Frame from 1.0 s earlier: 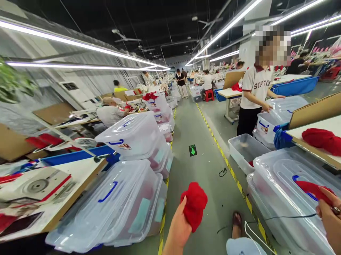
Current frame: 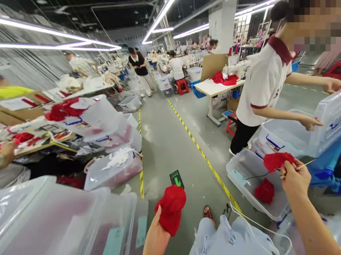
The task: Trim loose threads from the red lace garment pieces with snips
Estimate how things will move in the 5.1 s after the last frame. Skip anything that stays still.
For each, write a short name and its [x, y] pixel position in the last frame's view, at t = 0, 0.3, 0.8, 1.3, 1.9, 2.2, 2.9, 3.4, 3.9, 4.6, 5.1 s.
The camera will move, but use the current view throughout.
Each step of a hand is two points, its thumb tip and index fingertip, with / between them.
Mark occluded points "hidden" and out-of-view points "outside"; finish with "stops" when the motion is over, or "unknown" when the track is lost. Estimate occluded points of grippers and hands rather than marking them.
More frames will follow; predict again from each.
wide red lace piece: [172, 208] [172, 168] [178, 136] [183, 109] [195, 85] [200, 86] [208, 85] [209, 78] stops
narrow red lace piece: [278, 161] [255, 151] [221, 120] [213, 98] [218, 96] [215, 96] [208, 91] stops
metal thread snips: [299, 167] [267, 150] [225, 108] hidden hidden hidden hidden [211, 77] [214, 76] [214, 81] hidden
left hand: [160, 205]/[166, 194] [165, 164]/[168, 158] [175, 138]/[177, 135] [180, 107]/[182, 105] [192, 84]/[195, 82] [198, 86]/[200, 84] [209, 83]/[209, 84] [208, 79]/[210, 78] [208, 76]/[211, 80] [209, 79]/[211, 79] unknown
right hand: [279, 158]/[288, 158] [255, 145]/[259, 145] [220, 107]/[221, 109] [210, 85]/[212, 86] [217, 84]/[217, 86] [212, 91]/[212, 92] unknown

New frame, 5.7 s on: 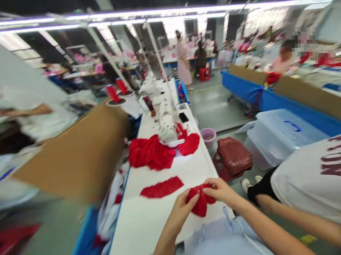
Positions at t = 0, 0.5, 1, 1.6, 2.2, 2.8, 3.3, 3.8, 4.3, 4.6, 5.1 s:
wide red lace piece: [201, 199] [197, 198] [193, 204] [194, 206] [188, 204] [187, 197] [191, 193] [194, 187] [193, 187] [191, 186] [194, 183]
metal thread snips: hidden [209, 179] [206, 184] [208, 180] [209, 189] [211, 199] [212, 184] [216, 183] [219, 184] [204, 196] [210, 200]
left hand: [200, 195]/[201, 196] [198, 198]/[203, 193] [193, 192]/[195, 198] [192, 202]/[198, 199] [177, 198]/[182, 194] [167, 201]/[173, 190] [177, 197]/[177, 191] [180, 191]/[185, 183] [181, 189]/[186, 184] [189, 187]/[191, 182] [192, 183]/[198, 182]
right hand: [200, 192]/[203, 194] [196, 184]/[199, 186] [195, 193]/[197, 195] [196, 185]/[199, 184] [194, 191]/[201, 202] [199, 188]/[205, 187] [202, 187]/[207, 185] [206, 185]/[210, 182] [210, 186]/[212, 178] [204, 198]/[197, 192] [208, 203]/[198, 200]

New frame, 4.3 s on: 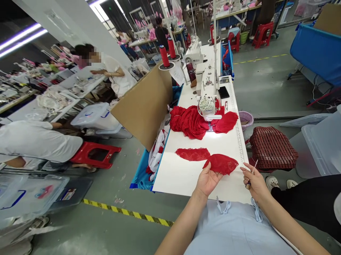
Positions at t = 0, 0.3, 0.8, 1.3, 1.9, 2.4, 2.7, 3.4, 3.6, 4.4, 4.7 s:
wide red lace piece: [222, 164] [222, 163] [227, 162] [229, 188] [219, 179] [217, 176] [217, 178] [219, 176] [220, 181] stops
metal thread snips: [252, 173] [233, 176] [239, 183] [247, 170] [242, 166] [238, 168] [234, 166] [238, 164] [237, 165] [241, 164] [240, 163]
left hand: [210, 162]/[216, 159] [220, 163]/[222, 160] [225, 161]/[230, 162] [234, 185]/[238, 180] [206, 172]/[204, 172] [199, 167]/[197, 163] [202, 172]/[199, 172] [208, 168]/[209, 167] [215, 177]/[214, 173] [212, 174]/[213, 174] [212, 173]/[213, 173]
right hand: [240, 170]/[244, 164] [233, 178]/[225, 170] [237, 185]/[226, 177] [239, 171]/[236, 176] [238, 172]/[237, 168] [234, 172]/[234, 172] [232, 170]/[233, 173] [235, 167]/[235, 171] stops

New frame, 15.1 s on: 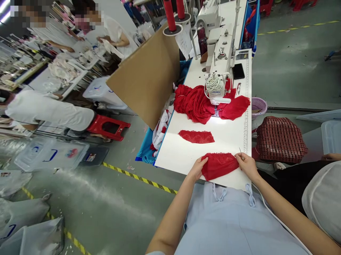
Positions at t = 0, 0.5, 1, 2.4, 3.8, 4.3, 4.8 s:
wide red lace piece: [220, 166] [219, 165] [231, 163] [216, 156] [232, 162] [254, 167] [220, 171]
metal thread snips: [241, 154] [240, 154] [246, 147] [247, 159] [249, 157] hidden hidden
left hand: [209, 157]/[211, 157] [209, 157]/[211, 156] [224, 168]/[228, 158] [206, 147]/[216, 147] unknown
right hand: [235, 154]/[235, 158] [232, 155]/[235, 159] [236, 148]/[236, 152] [238, 159]/[229, 149] [240, 156]/[236, 159] [223, 145]/[221, 139] [235, 168]/[233, 170]

